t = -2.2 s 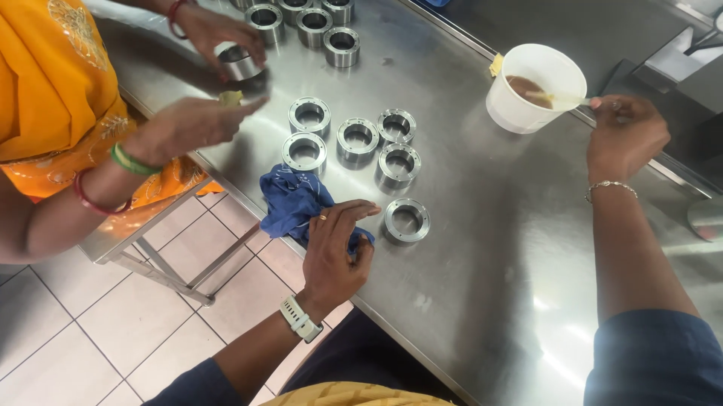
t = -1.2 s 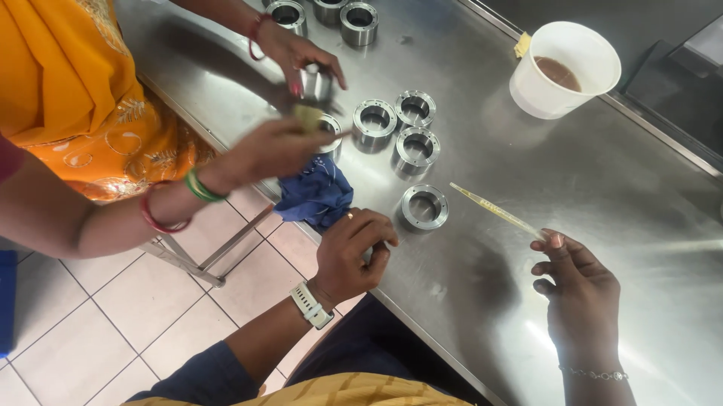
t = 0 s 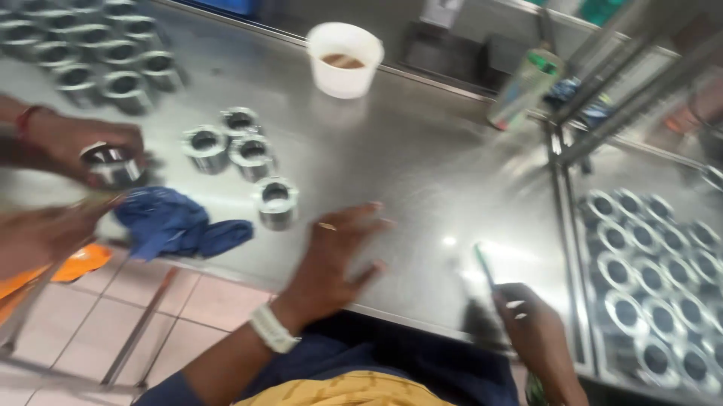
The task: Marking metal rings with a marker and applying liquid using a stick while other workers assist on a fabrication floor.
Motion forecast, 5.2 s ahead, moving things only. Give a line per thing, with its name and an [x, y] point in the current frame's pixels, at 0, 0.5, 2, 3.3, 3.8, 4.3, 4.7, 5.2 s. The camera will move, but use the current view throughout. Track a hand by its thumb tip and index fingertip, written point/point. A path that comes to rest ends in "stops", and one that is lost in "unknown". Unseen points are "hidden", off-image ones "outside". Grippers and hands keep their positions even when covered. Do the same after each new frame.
black marker with green end: [488, 271] [334, 229] [341, 168] [348, 171] [299, 171] [386, 157] [448, 210] [519, 245]
green marker cap: hidden [295, 275] [233, 212] [329, 242] [324, 244] [299, 233] [317, 223] [291, 201]
left hand: [384, 266]/[385, 225] [317, 281]/[312, 292] [244, 207]/[250, 211] [341, 251]/[323, 250] [336, 249]/[328, 243] [314, 238]/[314, 228] [327, 232]/[318, 217] [305, 206]/[304, 206]
right hand: [495, 299]/[498, 293] [317, 223]/[323, 242] [321, 170]/[328, 170] [329, 177]/[333, 175] [281, 179]/[291, 178] [372, 150]/[370, 149] [431, 203]/[435, 198] [522, 239]/[506, 228]

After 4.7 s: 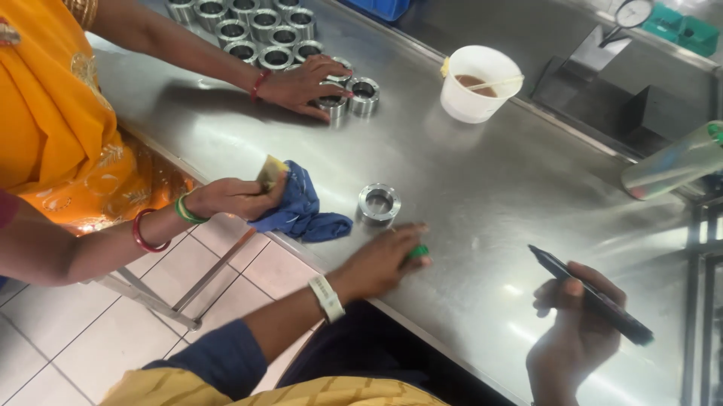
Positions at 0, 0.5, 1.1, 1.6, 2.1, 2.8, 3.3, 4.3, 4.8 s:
black marker with green end: [590, 295] [681, 372] outside [671, 398] [631, 302] [604, 259] [510, 205] [504, 213] [493, 207]
green marker cap: [418, 253] [402, 224] [579, 379] [609, 380] [584, 309] [556, 288] [478, 235] [470, 240] [462, 234]
pair of steel rings: hidden outside outside outside outside outside [583, 314] [495, 224] [495, 224]
pair of steel rings: hidden hidden hidden hidden hidden outside outside outside [576, 241]
left hand: [427, 266]/[418, 245] [417, 234]/[411, 232] outside/[569, 380] outside/[579, 390] [612, 322]/[580, 319] [579, 302]/[558, 312] [500, 241]/[481, 254] [492, 247]/[477, 257] [482, 238]/[466, 247]
right hand: [572, 281]/[572, 274] [688, 367]/[663, 343] outside outside outside outside [576, 334]/[574, 317] [693, 354]/[701, 348] [672, 288]/[678, 272]

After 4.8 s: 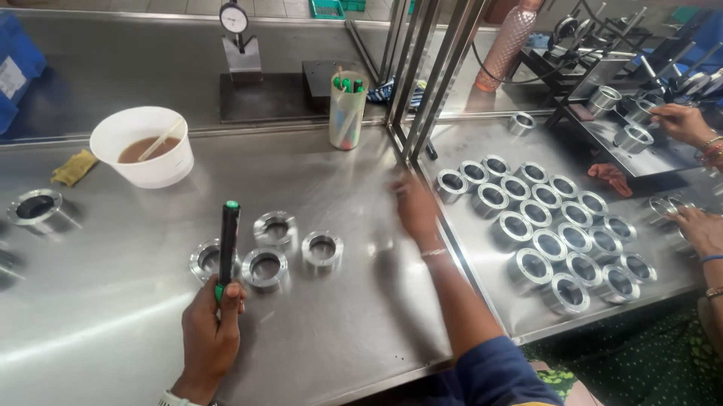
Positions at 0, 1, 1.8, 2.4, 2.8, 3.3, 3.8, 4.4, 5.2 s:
black marker with green end: [228, 248] [230, 249] [217, 247] [229, 247] [234, 249] [218, 239] [223, 235] [218, 244] [201, 234]
green marker cap: [220, 293] [220, 291] [212, 290] [221, 292] [224, 293] [214, 284] [219, 282] [211, 289] [200, 281]
bunch of steel rings: [471, 185] [443, 192] [322, 232] stops
bunch of steel rings: hidden [524, 232] [517, 239] [485, 228] [380, 221] [321, 199] stops
pair of steel rings: hidden hidden hidden hidden [577, 274] [577, 274] [579, 275] [379, 241] [303, 254]
left hand: [235, 284]/[241, 296] [235, 283]/[239, 295] [230, 279]/[233, 293] [236, 284]/[240, 293] [239, 286]/[243, 295] [234, 274]/[235, 284] [237, 272]/[240, 284] [227, 280]/[232, 290] [220, 270]/[225, 290]
right hand: [402, 189]/[397, 177] [443, 193]/[446, 185] [515, 246]/[513, 224] [488, 235]/[488, 216] [379, 231]/[374, 214] [490, 226]/[491, 197] [567, 285]/[562, 266] [378, 250]/[370, 241] [611, 248]/[638, 232]

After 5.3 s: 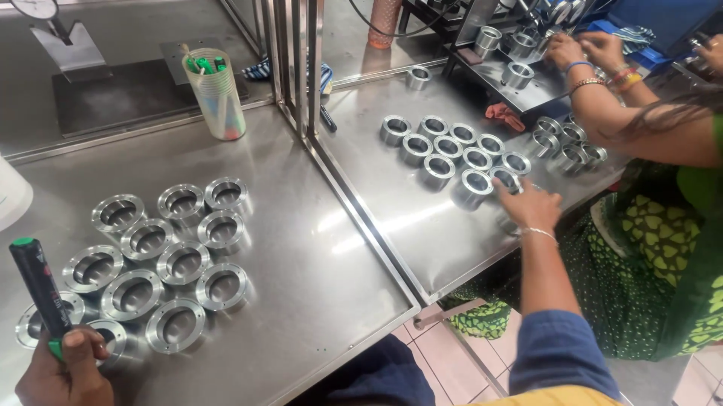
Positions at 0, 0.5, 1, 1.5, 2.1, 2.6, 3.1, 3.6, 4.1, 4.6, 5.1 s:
black marker with green end: [41, 293] [35, 299] [31, 306] [20, 312] [26, 311] outside outside [7, 315] outside [8, 324] [15, 307]
green marker cap: [56, 348] [51, 357] [47, 365] [32, 374] [41, 372] [12, 371] [18, 364] [28, 369] [17, 369] [27, 381] [30, 363]
bunch of steel rings: [500, 194] [466, 210] [444, 214] [397, 215] [250, 266] [235, 308] stops
bunch of steel rings: hidden hidden [431, 161] [431, 161] [431, 161] [431, 161] [431, 167] [321, 224] [244, 224] [256, 236] [256, 236]
left hand: [77, 329]/[99, 346] [67, 336]/[93, 351] [65, 345]/[89, 351] [49, 361]/[82, 358] [56, 355]/[85, 351] [23, 349]/[62, 360] [30, 340]/[63, 353] [40, 349]/[73, 358] [34, 351]/[71, 359] [45, 360]/[71, 367] [37, 346]/[69, 360]
right hand: [493, 186]/[519, 178] [456, 215]/[464, 191] [437, 226]/[434, 207] [412, 221]/[402, 202] [256, 281]/[236, 266] [427, 163]/[438, 135] [425, 171]/[435, 156] [329, 228]/[321, 212] [260, 245]/[232, 232] [419, 134]/[442, 118] [377, 145]/[386, 130]

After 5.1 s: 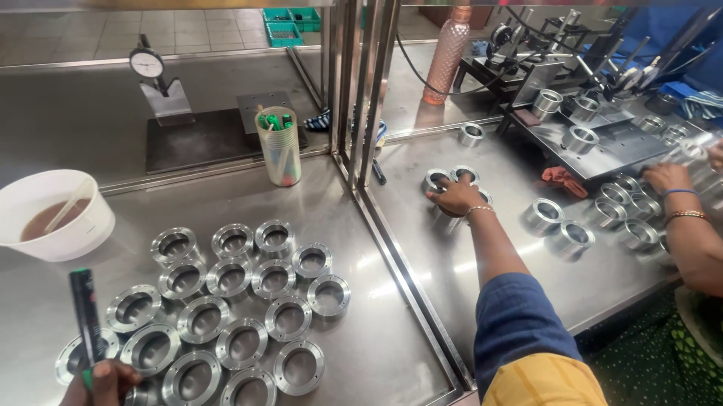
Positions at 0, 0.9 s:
bunch of steel rings: [452, 192] [373, 219]
right hand: [427, 195]/[437, 181] [388, 214]/[372, 199]

